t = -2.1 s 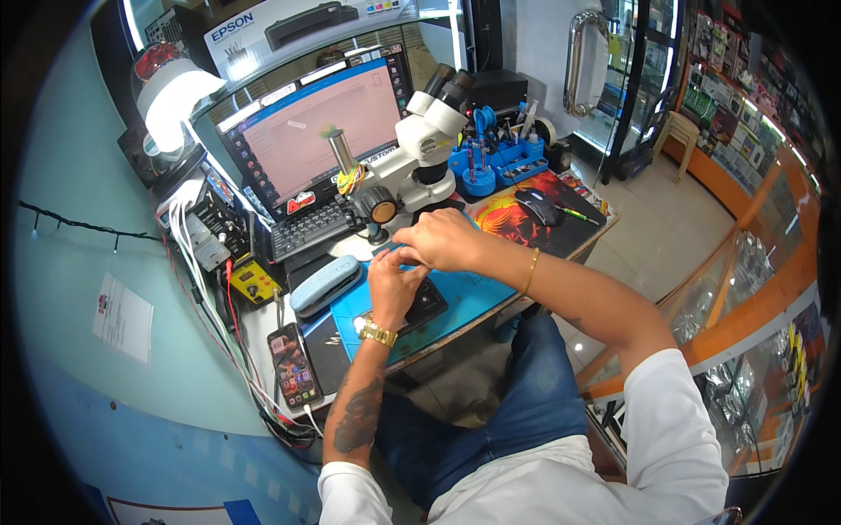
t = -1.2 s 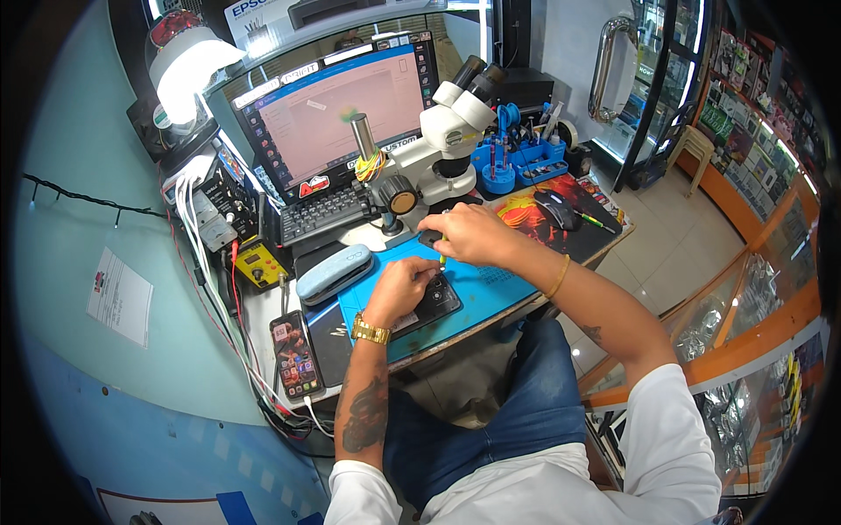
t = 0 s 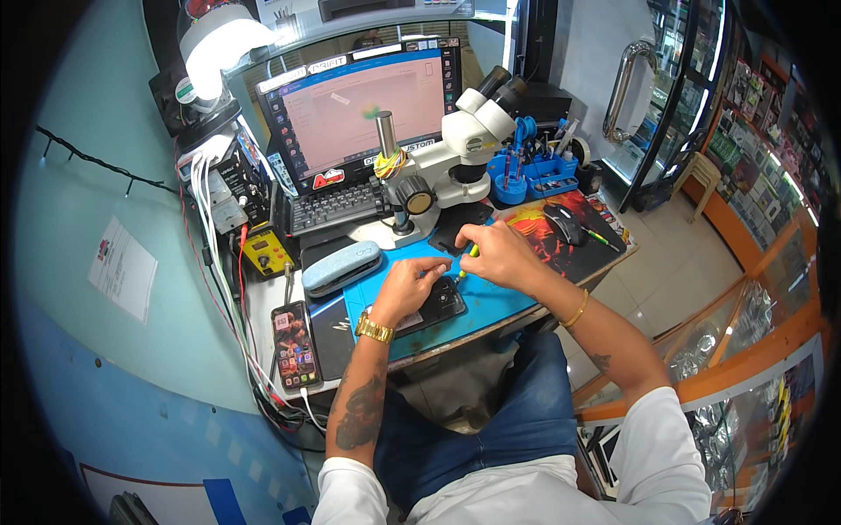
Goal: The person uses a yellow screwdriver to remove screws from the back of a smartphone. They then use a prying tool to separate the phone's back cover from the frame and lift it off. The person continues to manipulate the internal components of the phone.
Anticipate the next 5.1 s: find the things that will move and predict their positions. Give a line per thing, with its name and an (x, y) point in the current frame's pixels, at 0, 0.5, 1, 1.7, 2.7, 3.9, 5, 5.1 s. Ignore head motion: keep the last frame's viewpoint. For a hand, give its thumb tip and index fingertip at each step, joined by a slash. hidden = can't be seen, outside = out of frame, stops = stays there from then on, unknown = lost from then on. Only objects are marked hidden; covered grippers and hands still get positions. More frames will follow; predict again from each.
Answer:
yellow precision screwdriver: (469, 259) (469, 255) (463, 261) (456, 269) (472, 274) (432, 275) (415, 280) (414, 282)
left hand: (447, 269)/(449, 265) (460, 277)/(464, 269) (460, 272)/(459, 264) (456, 294)/(449, 275) (407, 343)/(387, 297) (429, 341)/(401, 300) (424, 335)/(413, 324) (425, 335)/(414, 324)
right hand: (464, 260)/(464, 246) (460, 258)/(462, 247) (445, 265)/(436, 247) (451, 259)/(438, 237) (477, 262)/(471, 262) (431, 272)/(434, 267) (413, 280)/(412, 273) (409, 279)/(408, 271)

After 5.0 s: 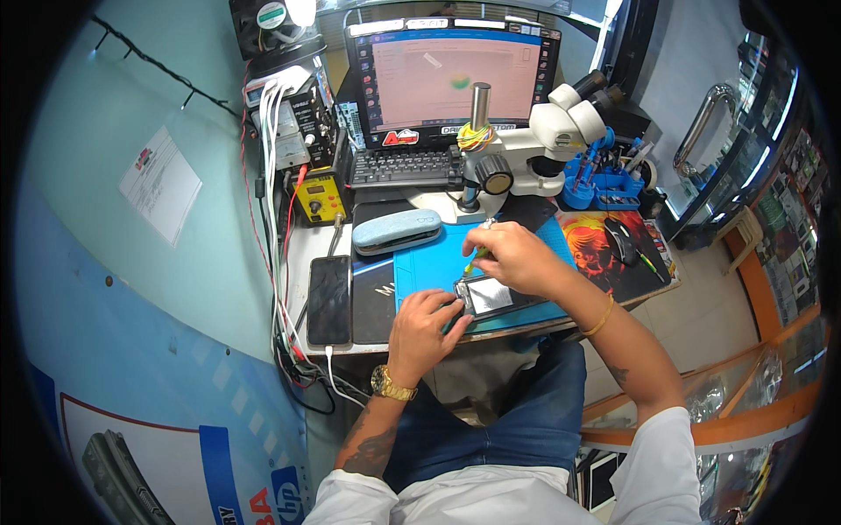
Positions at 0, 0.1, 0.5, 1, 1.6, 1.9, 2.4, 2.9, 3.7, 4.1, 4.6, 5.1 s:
yellow precision screwdriver: (474, 260) (472, 262) (465, 256) (466, 261) (467, 254) (467, 251) (467, 255) (467, 260) (469, 261) (504, 253) (486, 274) (484, 274)
left hand: (467, 318)/(459, 305) (468, 318)/(460, 304) (455, 276)/(448, 257) (472, 267)/(472, 262) (476, 272)/(469, 261) (471, 265)/(469, 257) (470, 273)/(465, 262) (447, 291)/(453, 281) (457, 283)/(454, 279) (452, 283)/(449, 283) (450, 293)/(449, 287) (453, 307)/(451, 285)
right hand: (472, 260)/(472, 252) (468, 258)/(469, 249) (460, 263)/(433, 237) (453, 256)/(446, 235) (447, 253)/(436, 227) (450, 256)/(433, 225) (461, 257)/(441, 229) (460, 255)/(449, 230) (464, 253)/(450, 230) (505, 247)/(497, 221) (481, 265)/(475, 235) (481, 264)/(472, 236)

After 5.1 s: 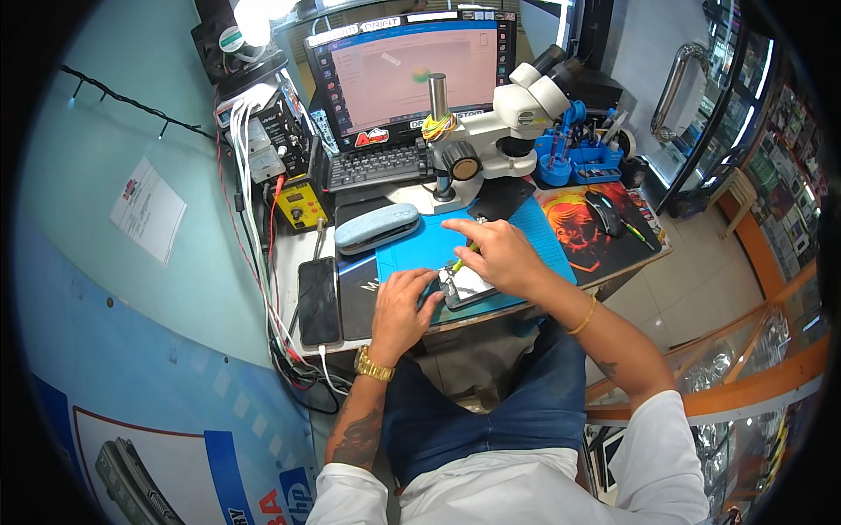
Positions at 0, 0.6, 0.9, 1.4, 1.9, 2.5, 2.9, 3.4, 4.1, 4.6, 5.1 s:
yellow precision screwdriver: (463, 260) (460, 262) (460, 262) hidden hidden hidden hidden (451, 263) (463, 249) (481, 251) (471, 251)
left hand: (439, 296)/(434, 275) (439, 297)/(434, 287) (438, 297)/(435, 287) (430, 300)/(440, 290) (452, 273)/(453, 264) (453, 263)/(444, 253) (449, 280)/(438, 267) (443, 286)/(439, 278) (439, 266)/(438, 264) (430, 276)/(435, 270) (443, 279)/(439, 274)
right hand: (458, 250)/(446, 224) (456, 253)/(445, 224) (455, 252)/(444, 225) (444, 260)/(428, 237) (438, 271)/(417, 248) (429, 261)/(424, 239) (446, 259)/(424, 227) (451, 254)/(437, 232) (463, 251)/(457, 236) (486, 251)/(482, 241) (474, 248)/(475, 242)

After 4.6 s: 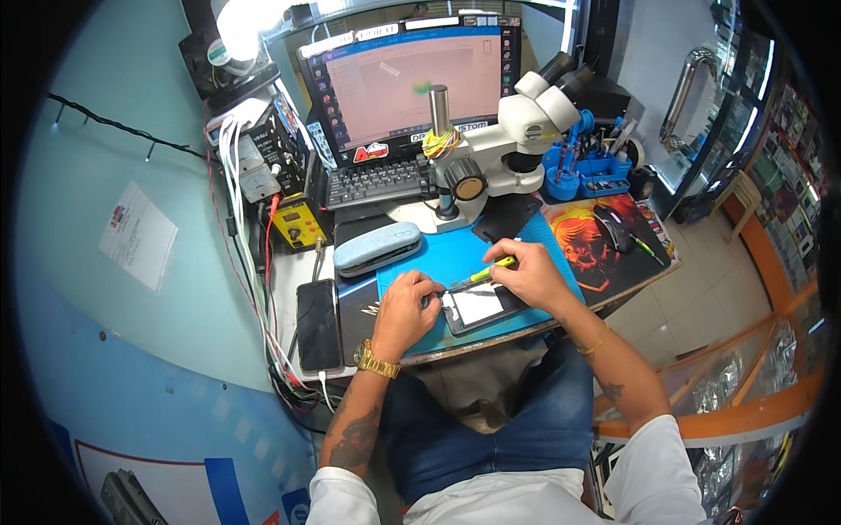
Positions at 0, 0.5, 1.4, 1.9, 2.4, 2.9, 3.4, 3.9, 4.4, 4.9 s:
yellow precision screwdriver: (488, 272) (476, 273) (507, 279) (490, 277) hidden hidden hidden hidden (439, 265) (472, 265)
left hand: (434, 298)/(440, 291) (448, 301)/(444, 295) (443, 293)/(438, 292) (436, 294)/(438, 292) (428, 284)/(436, 273) (444, 274)/(445, 266) (439, 261)/(431, 267) (435, 264)/(429, 261) (432, 293)/(418, 264) (425, 288)/(425, 282)
right hand: (492, 272)/(488, 261) (480, 270)/(481, 264) (511, 278)/(509, 278) (494, 279)/(496, 274) (451, 272)/(459, 261) (429, 266)/(424, 246) (429, 266)/(416, 245) (419, 256)/(417, 246) (437, 251)/(423, 228) (471, 259)/(460, 234)

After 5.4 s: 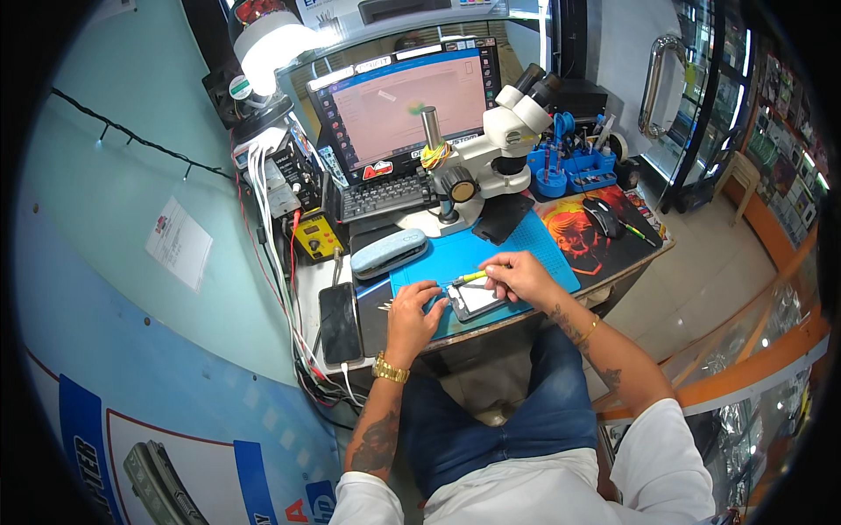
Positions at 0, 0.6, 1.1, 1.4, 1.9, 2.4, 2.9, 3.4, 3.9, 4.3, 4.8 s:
yellow precision screwdriver: (474, 276) (493, 273) (481, 289) (475, 290) (462, 287) hidden hidden hidden (471, 289) (484, 281) (484, 280)
left hand: (443, 300)/(437, 290) (436, 302)/(437, 293) (437, 306)/(443, 293) (438, 306)/(446, 292) (451, 310)/(460, 294) (450, 292)/(448, 289) (454, 294)/(450, 288) (454, 299)/(442, 290) (461, 324)/(435, 282) (463, 329)/(438, 285) (458, 322)/(441, 285)
right hand: (488, 267)/(480, 269) (496, 263)/(495, 269) (481, 283)/(486, 280) (477, 284)/(484, 279) (453, 279)/(454, 266) (442, 294)/(423, 274) (434, 288)/(437, 274) (446, 286)/(438, 272) (474, 282)/(466, 275) (489, 275)/(484, 278) (482, 276)/(485, 274)

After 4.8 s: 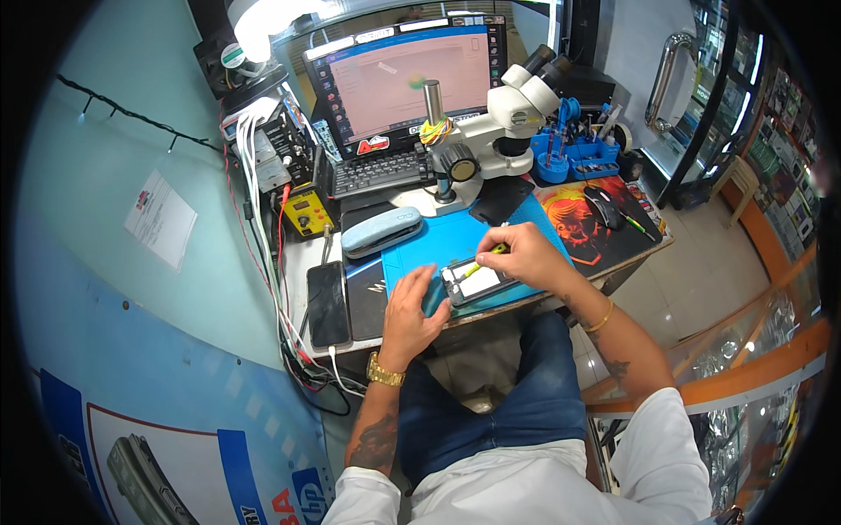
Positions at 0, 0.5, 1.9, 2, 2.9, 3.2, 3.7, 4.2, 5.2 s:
yellow precision screwdriver: (480, 264) (484, 266) hidden hidden hidden hidden hidden (458, 292) (480, 271)
left hand: (451, 306)/(434, 267) (456, 314)/(424, 260) (440, 304)/(445, 286) (444, 298)/(446, 277) (448, 289)/(447, 279) (441, 287)/(441, 277) (455, 302)/(442, 291) (453, 308)/(451, 300) (450, 284)/(449, 282)
right hand: (477, 259)/(481, 258) (481, 261)/(487, 263) (443, 284)/(418, 271) (441, 289)/(414, 275) (443, 288)/(415, 262) (436, 290)/(410, 264) (438, 286)/(412, 248) (453, 289)/(433, 264) (486, 270)/(468, 252)

